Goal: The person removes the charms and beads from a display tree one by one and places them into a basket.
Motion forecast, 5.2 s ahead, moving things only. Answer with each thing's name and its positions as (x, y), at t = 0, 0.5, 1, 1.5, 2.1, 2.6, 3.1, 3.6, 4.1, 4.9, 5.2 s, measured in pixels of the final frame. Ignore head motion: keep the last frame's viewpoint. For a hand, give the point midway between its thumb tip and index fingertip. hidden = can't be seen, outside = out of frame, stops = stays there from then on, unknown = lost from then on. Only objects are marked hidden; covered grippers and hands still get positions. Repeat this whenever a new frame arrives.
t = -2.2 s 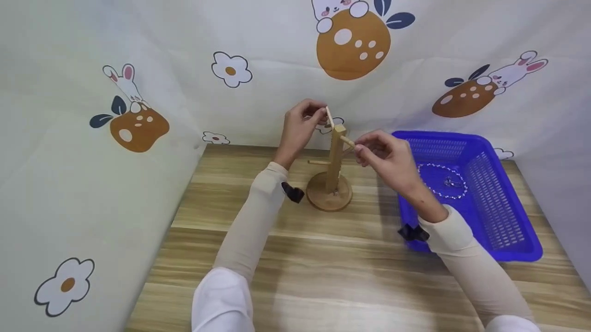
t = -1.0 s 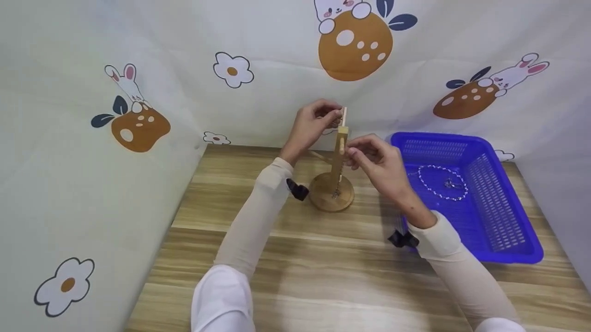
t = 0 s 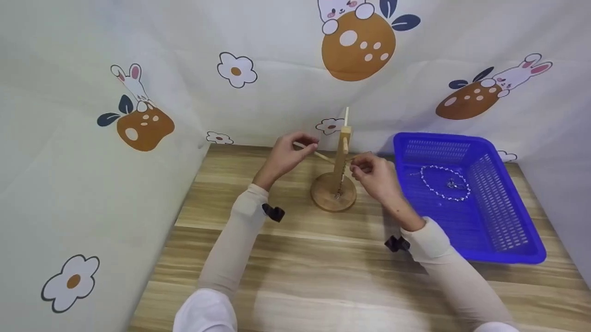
silver charm bracelet: (343, 179) (343, 179) (343, 181) (343, 180) (344, 179) (346, 176) (350, 173) (355, 171) (362, 169) (370, 165) (374, 162)
left hand: (314, 146) (315, 158) stops
right hand: (350, 169) (345, 168) (343, 168) (344, 167) (345, 168) (347, 163) (353, 158) (359, 154) (364, 150) (373, 144) (378, 140)

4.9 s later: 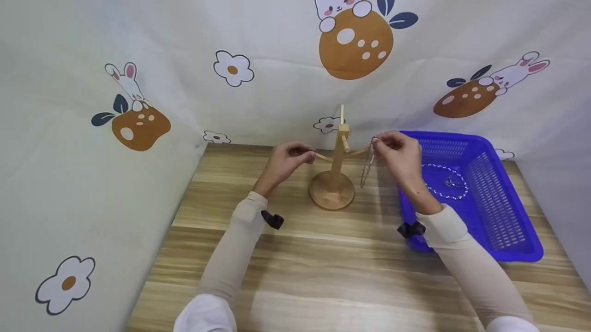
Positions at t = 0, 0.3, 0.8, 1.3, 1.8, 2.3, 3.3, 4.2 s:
silver charm bracelet: (368, 164) (372, 161) (383, 154) (397, 146) (409, 141) (424, 137) (445, 140) (433, 159)
right hand: (371, 143) (376, 139) (388, 130) (401, 120) (415, 114) (432, 109) (456, 112) (442, 133)

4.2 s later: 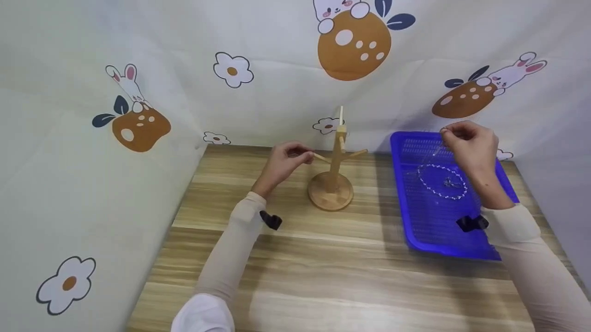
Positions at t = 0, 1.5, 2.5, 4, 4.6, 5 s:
silver charm bracelet: (431, 159) (414, 179) (409, 185) stops
right hand: (441, 133) (417, 168) (410, 177) (374, 152) (359, 153) (360, 154)

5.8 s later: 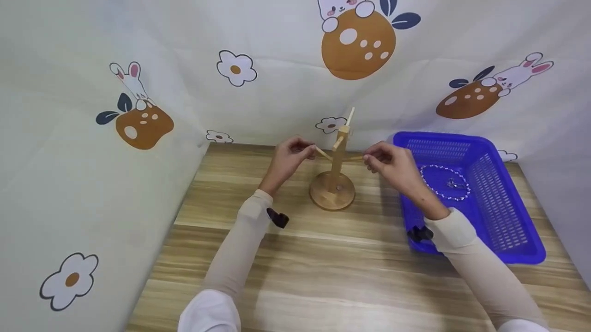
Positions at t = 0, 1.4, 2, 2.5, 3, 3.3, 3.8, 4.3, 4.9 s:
thin chain necklace with pendant: (338, 186) (337, 187) (337, 187) (339, 185) (341, 175) (341, 175) (341, 173) (341, 172) (347, 170)
left hand: (312, 149) (327, 139) (332, 138) (316, 132) (302, 124) (301, 124) (308, 128) stops
right hand: (360, 160) (338, 176) (335, 176) (346, 164) (351, 153) (347, 153) (342, 150) (342, 150) (350, 148)

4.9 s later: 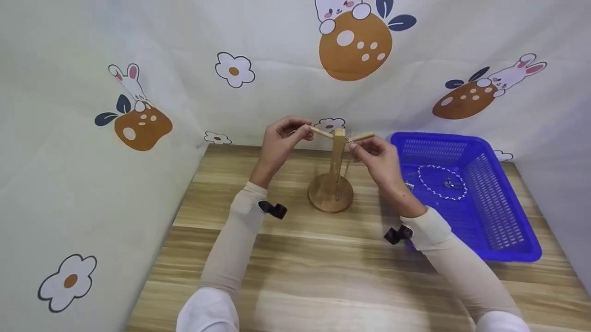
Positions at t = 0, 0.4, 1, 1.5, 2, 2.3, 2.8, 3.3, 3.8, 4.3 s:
thin chain necklace with pendant: (345, 171) (350, 169) (358, 167) (367, 165) (372, 161) (380, 157) (392, 152) (404, 147) (416, 144) (432, 148)
right hand: (348, 148) (356, 148) (367, 143) (374, 138) (381, 135) (390, 129) (404, 122) (419, 113) (436, 109) (453, 111)

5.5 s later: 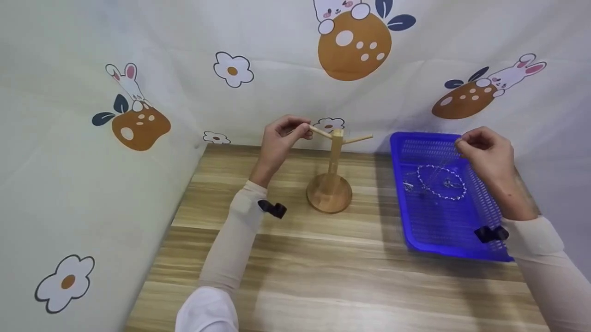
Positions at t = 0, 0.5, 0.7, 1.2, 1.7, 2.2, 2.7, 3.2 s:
thin chain necklace with pendant: (438, 172) (434, 178) (432, 180) (428, 184) (422, 190) (420, 194) stops
right hand: (456, 144) (451, 155) (448, 158) (439, 168) (427, 181) (424, 189) (423, 192) (421, 187)

